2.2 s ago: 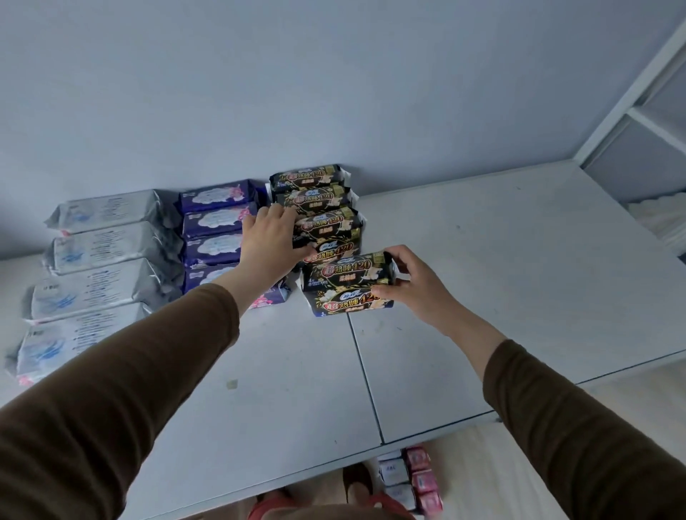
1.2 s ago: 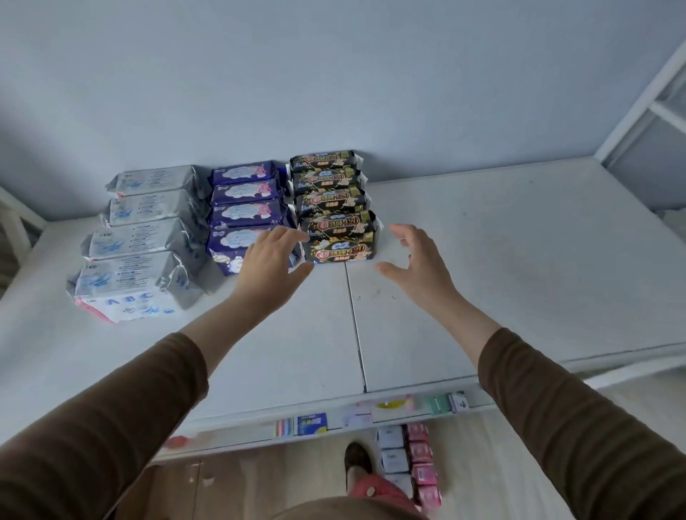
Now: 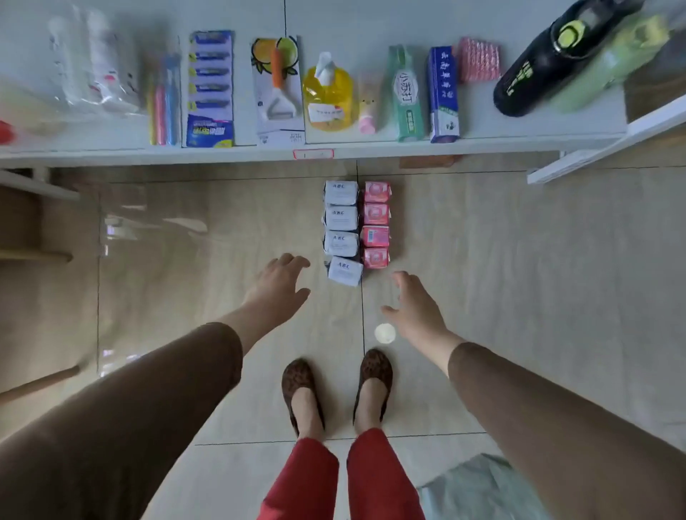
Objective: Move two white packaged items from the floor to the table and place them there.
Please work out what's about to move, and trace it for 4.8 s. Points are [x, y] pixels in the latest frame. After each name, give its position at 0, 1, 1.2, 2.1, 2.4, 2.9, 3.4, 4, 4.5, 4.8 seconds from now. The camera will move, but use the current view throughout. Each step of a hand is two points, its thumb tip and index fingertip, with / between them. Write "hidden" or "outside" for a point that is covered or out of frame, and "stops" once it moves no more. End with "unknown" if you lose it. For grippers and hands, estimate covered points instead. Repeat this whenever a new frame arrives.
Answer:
white ABC pack: [341, 243] [344, 256] [337, 263] hidden hidden hidden hidden hidden hidden hidden
white ABC pack: [345, 271] [360, 294] [378, 293] hidden hidden hidden hidden hidden hidden hidden
left hand: [308, 289]/[307, 263] [339, 275]/[331, 253] [334, 281]/[325, 255] unknown
right hand: [384, 307]/[391, 277] [368, 311]/[371, 289] [381, 312]/[389, 288] unknown

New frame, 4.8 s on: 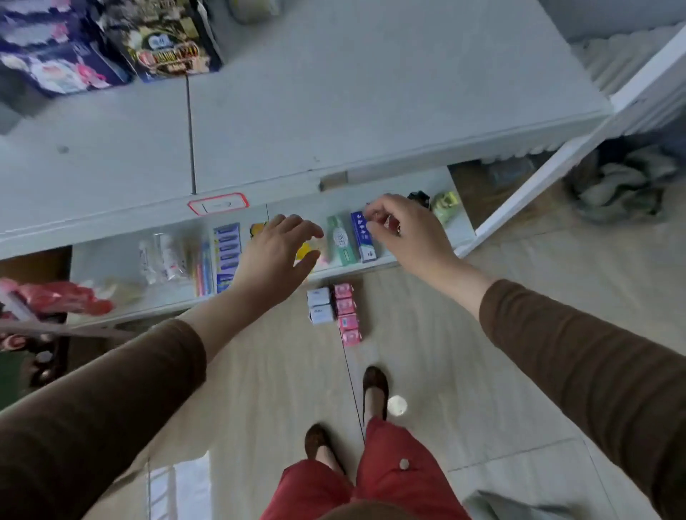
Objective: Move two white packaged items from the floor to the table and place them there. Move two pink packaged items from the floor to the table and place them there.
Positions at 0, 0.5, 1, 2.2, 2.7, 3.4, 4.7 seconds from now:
white ABC pack: [318, 296] [318, 296] [318, 296] [302, 320] [264, 244] outside outside
white ABC pack: [320, 314] [320, 314] [320, 314] [343, 339] [354, 246] [329, 35] [262, 41]
left hand: [315, 252]/[318, 237] [291, 365]/[292, 350] [306, 329]/[302, 314] [303, 331]/[289, 314] [268, 270]/[243, 229] [258, 23]/outside [219, 3]/outside
right hand: [371, 223]/[370, 218] [347, 349]/[344, 340] [337, 331]/[334, 313] [349, 347]/[352, 329] [368, 262]/[376, 219] [341, 47]/[352, 7] [274, 39]/outside

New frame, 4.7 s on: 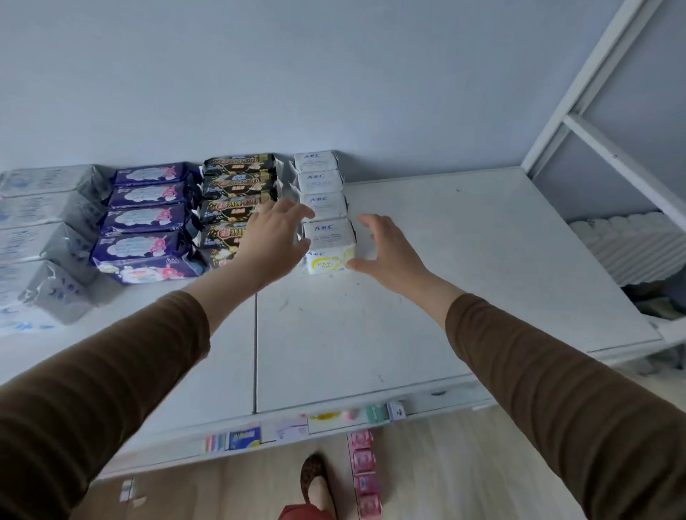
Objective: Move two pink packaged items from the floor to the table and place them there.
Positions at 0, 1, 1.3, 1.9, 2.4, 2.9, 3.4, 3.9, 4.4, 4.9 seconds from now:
small pink pack: [367, 484] [367, 484] [367, 484] [369, 488] [371, 505] outside [430, 396] [416, 204] [384, 169] [376, 160]
small pink pack: [369, 506] [369, 506] [369, 506] [367, 512] outside outside [518, 398] [471, 223] [423, 204] [394, 187]
left hand: [307, 239]/[310, 215] outside outside [364, 495]/[363, 476] [369, 516]/[360, 495] outside/[387, 505] [420, 398]/[403, 350] [405, 213]/[392, 191] [374, 180]/[369, 161] [357, 171]/[361, 151]
right hand: [350, 264]/[361, 220] outside outside outside/[373, 501] outside/[404, 516] outside [508, 410]/[522, 365] [465, 235]/[473, 207] [422, 223]/[429, 199] [394, 205]/[401, 182]

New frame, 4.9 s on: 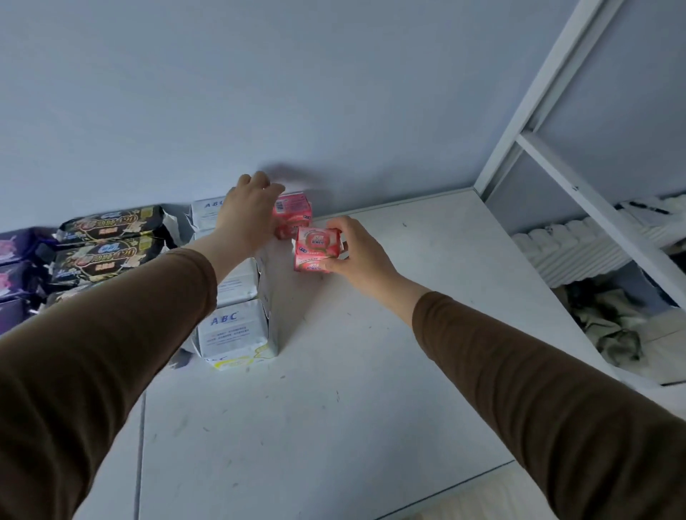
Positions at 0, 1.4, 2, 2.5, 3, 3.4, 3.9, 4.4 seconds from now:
small pink pack: [292, 212] hidden hidden hidden hidden hidden [288, 226] [288, 226]
small pink pack: [317, 248] [299, 252] stops
small pink pack: [330, 486] [330, 486] [330, 486] [330, 486] [335, 496] outside outside [309, 354]
small pink pack: [334, 508] [334, 508] [334, 508] [334, 508] outside outside outside [377, 412]
left hand: [275, 220]/[278, 192] outside outside [322, 513]/[322, 489] [335, 510]/[330, 487] outside outside [311, 370]/[291, 328]
right hand: [322, 265]/[330, 233] outside outside outside/[341, 506] outside outside outside [384, 443]/[399, 391]

